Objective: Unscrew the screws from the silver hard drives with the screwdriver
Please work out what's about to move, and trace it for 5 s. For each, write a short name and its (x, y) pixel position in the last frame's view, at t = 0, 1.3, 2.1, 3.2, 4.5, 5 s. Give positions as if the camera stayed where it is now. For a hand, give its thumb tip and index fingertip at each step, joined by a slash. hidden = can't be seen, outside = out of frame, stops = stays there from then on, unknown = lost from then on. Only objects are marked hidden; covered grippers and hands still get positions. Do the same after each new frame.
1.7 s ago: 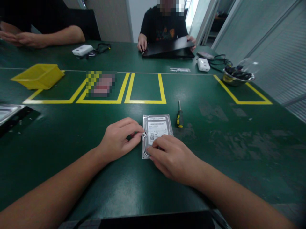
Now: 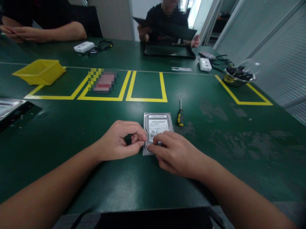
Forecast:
left hand: (141, 141)/(145, 143) (142, 147)/(144, 151) (144, 149)/(145, 150) stops

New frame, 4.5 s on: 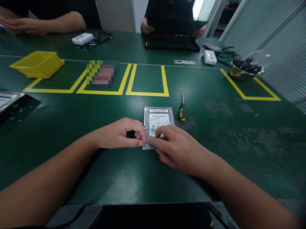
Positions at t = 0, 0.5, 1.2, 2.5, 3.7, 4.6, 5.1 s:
left hand: (143, 143)/(144, 145) (143, 144)/(144, 145) (141, 142)/(143, 145) (142, 143)/(144, 145) (144, 143)/(145, 145) (144, 147)/(146, 151) (143, 147)/(145, 150)

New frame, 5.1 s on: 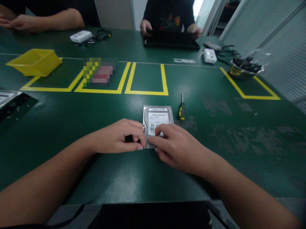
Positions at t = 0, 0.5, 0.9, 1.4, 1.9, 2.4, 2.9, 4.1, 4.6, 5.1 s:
right hand: (158, 148)/(150, 142) (158, 148)/(150, 142) (158, 148)/(150, 142) (157, 147)/(152, 142) (157, 147)/(152, 141) (158, 147)/(152, 141) (158, 147)/(154, 141) (158, 147)/(153, 141) (157, 147)/(153, 141) (168, 125)/(167, 121)

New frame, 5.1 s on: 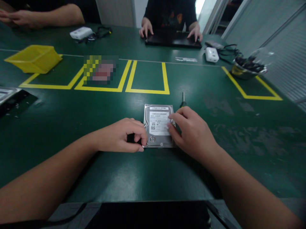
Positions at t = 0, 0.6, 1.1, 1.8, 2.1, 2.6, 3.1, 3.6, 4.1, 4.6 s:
black and yellow screwdriver: (184, 104) (178, 107) (179, 98) (188, 95) (197, 96) (181, 115) (165, 129) (162, 135) (160, 140) (157, 146)
right hand: (170, 124)/(168, 120) (182, 117)/(183, 113) (186, 109)/(187, 102) (185, 103)/(187, 98) (194, 98)/(196, 91) (208, 89)/(191, 96) (178, 114)/(170, 112) (169, 127)/(166, 119) (161, 133)/(167, 126) (157, 132)/(178, 140)

